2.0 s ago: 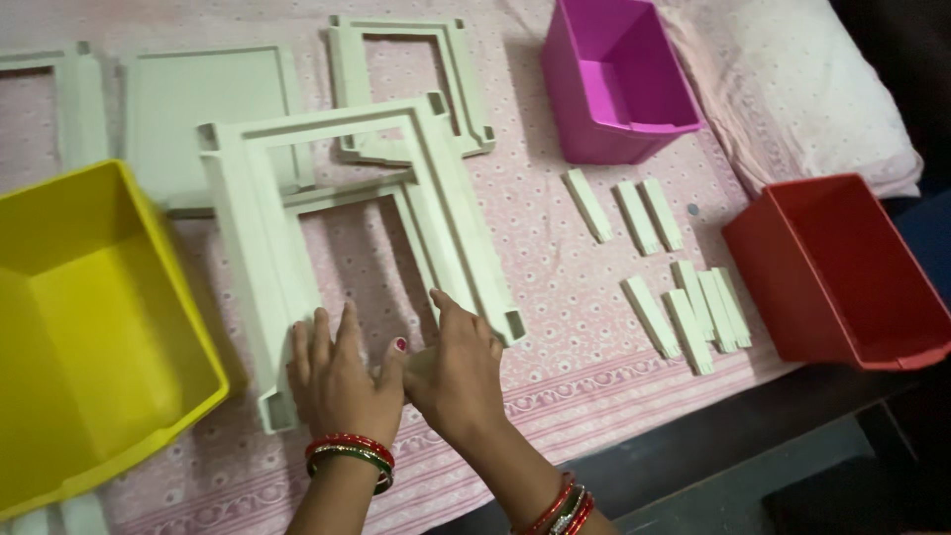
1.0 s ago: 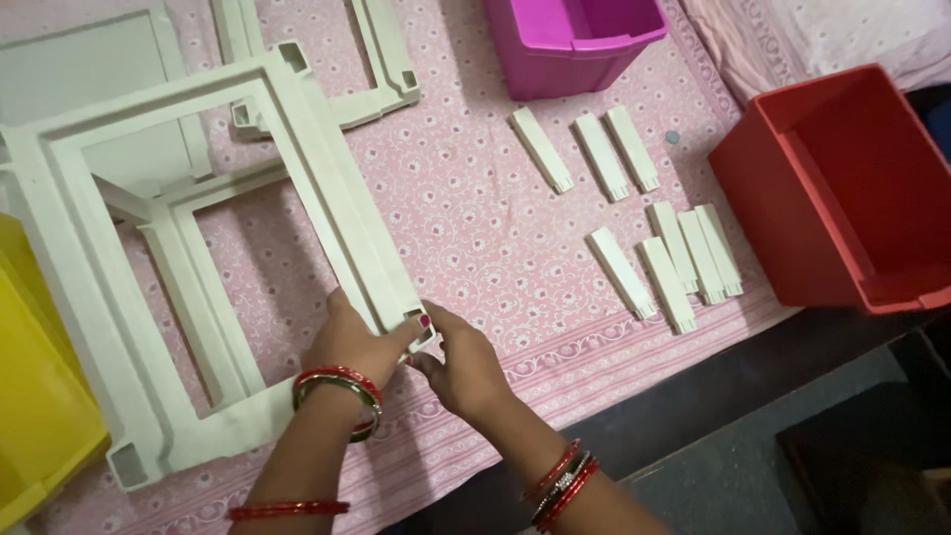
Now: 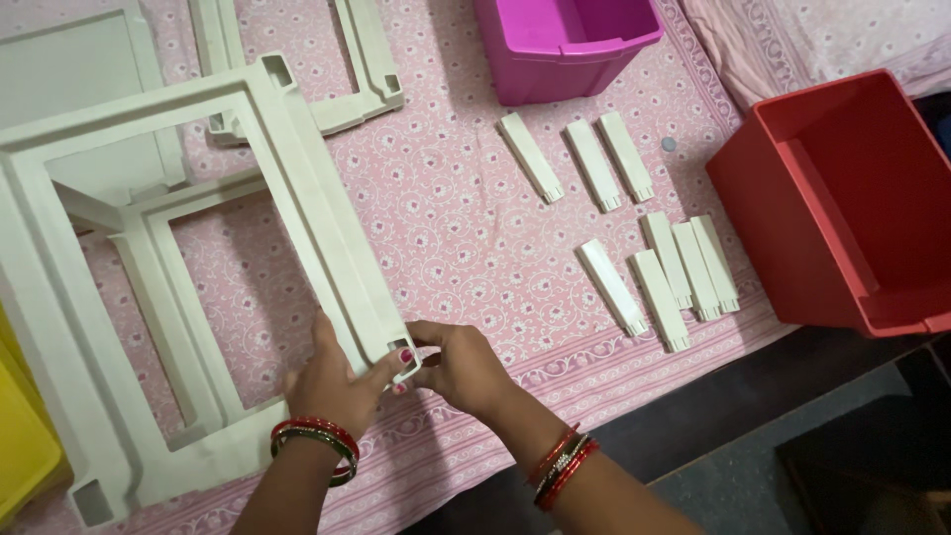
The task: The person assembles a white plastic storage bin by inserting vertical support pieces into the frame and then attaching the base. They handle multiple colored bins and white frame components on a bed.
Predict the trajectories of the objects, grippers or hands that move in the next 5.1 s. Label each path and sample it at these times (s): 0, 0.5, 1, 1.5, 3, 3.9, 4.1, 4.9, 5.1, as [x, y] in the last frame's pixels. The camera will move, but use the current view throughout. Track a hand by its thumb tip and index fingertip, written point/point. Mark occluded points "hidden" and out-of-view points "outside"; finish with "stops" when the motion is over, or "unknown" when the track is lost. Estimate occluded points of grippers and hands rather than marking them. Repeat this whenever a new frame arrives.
white plastic rack frame assembly: [175, 278] [174, 278] [164, 285] [159, 286] [185, 273] [212, 302] [205, 282] [193, 267] [194, 264]
left hand: [401, 359]/[330, 309] [391, 349]/[332, 311] [394, 347]/[337, 308] [382, 359]/[335, 311] [376, 337]/[361, 323] [339, 295]/[310, 278] [298, 239]/[262, 236] [305, 104]/[291, 104] [311, 115]/[303, 121]
right hand: [406, 385]/[392, 338] [412, 382]/[399, 331] [389, 356]/[393, 348] [403, 378]/[395, 345] [395, 340]/[393, 312] [372, 272]/[376, 238] [363, 219]/[364, 176] [334, 159]/[321, 110] [333, 159]/[318, 118]

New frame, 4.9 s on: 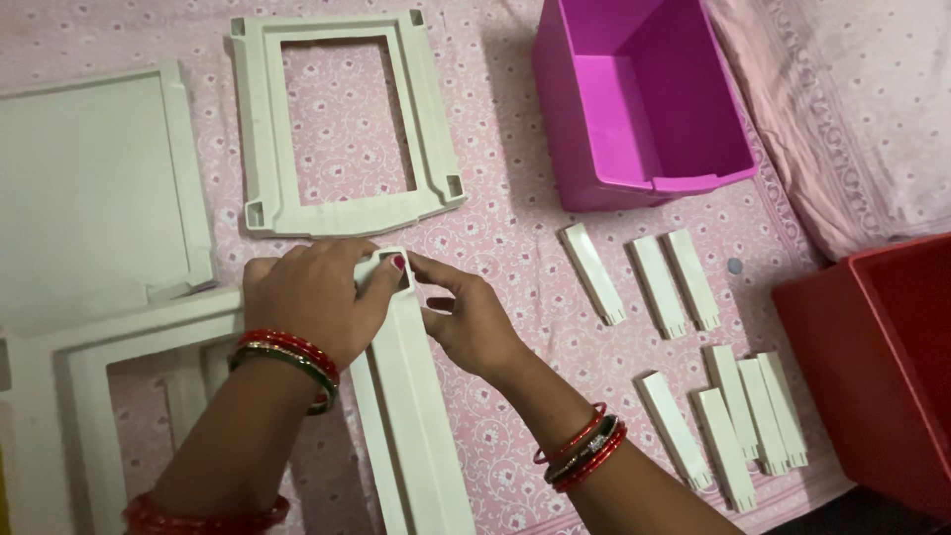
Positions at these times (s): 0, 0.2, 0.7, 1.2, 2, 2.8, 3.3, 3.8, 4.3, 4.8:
white plastic rack frame assembly: [238, 468] [240, 464] [240, 461] [245, 459] [247, 454] [246, 457] [238, 458] [231, 470] [208, 486] [210, 467]
left hand: [390, 267]/[366, 251] [394, 279]/[376, 268] [395, 284]/[385, 273] [400, 287]/[386, 273] [413, 283]/[390, 279] [408, 289]/[396, 279] [409, 289]/[388, 252] [426, 313]/[421, 261] [415, 355]/[393, 299] [407, 376]/[392, 334]
right hand: [405, 312]/[396, 253] [404, 311]/[390, 261] [400, 316]/[387, 266] [402, 317]/[388, 267] [401, 317]/[387, 274] [398, 319]/[388, 282] [407, 316]/[392, 280] [421, 321]/[408, 260] [424, 338]/[409, 282] [408, 354]/[401, 301]

